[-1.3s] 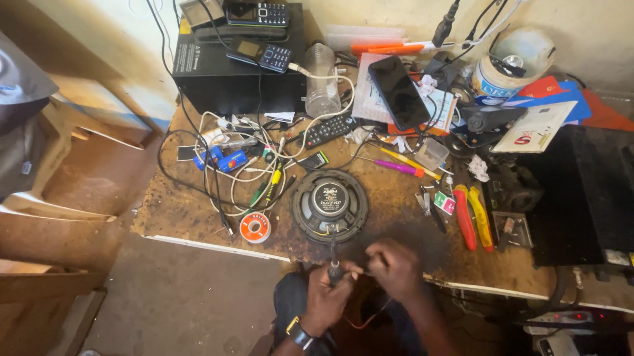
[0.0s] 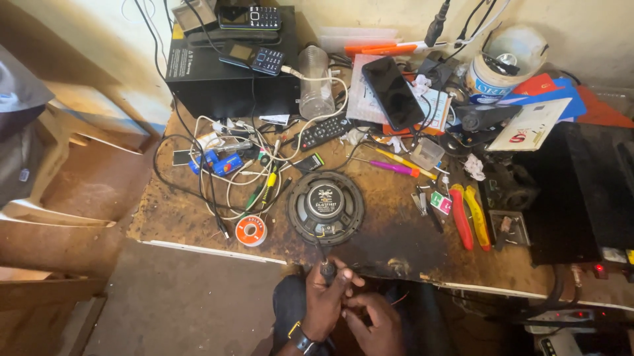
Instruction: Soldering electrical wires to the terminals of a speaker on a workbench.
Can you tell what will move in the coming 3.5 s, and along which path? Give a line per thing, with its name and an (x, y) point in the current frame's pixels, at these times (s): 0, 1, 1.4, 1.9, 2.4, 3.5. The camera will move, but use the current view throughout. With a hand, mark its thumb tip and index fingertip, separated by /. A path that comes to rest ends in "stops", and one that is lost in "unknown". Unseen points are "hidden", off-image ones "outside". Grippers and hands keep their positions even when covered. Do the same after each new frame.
black-handled soldering iron: (329, 272) (339, 285) (345, 290) (372, 283) (415, 254) (445, 249)
round black speaker: (326, 208) (326, 208) (326, 208) (326, 208) (326, 208) (366, 211)
thin copper-colored wire: (398, 300) (371, 282) (372, 282) (359, 259) hidden hidden
left hand: (348, 269)/(344, 269) (344, 288)/(372, 264) (337, 287)/(372, 264) (355, 304)/(374, 281) (327, 237)/(309, 212) (375, 216)/(356, 188)
right hand: (348, 311)/(348, 305) (350, 331)/(334, 344) (354, 332)/(366, 300) (389, 319)/(392, 289) (423, 278)/(425, 255) (455, 285)/(457, 262)

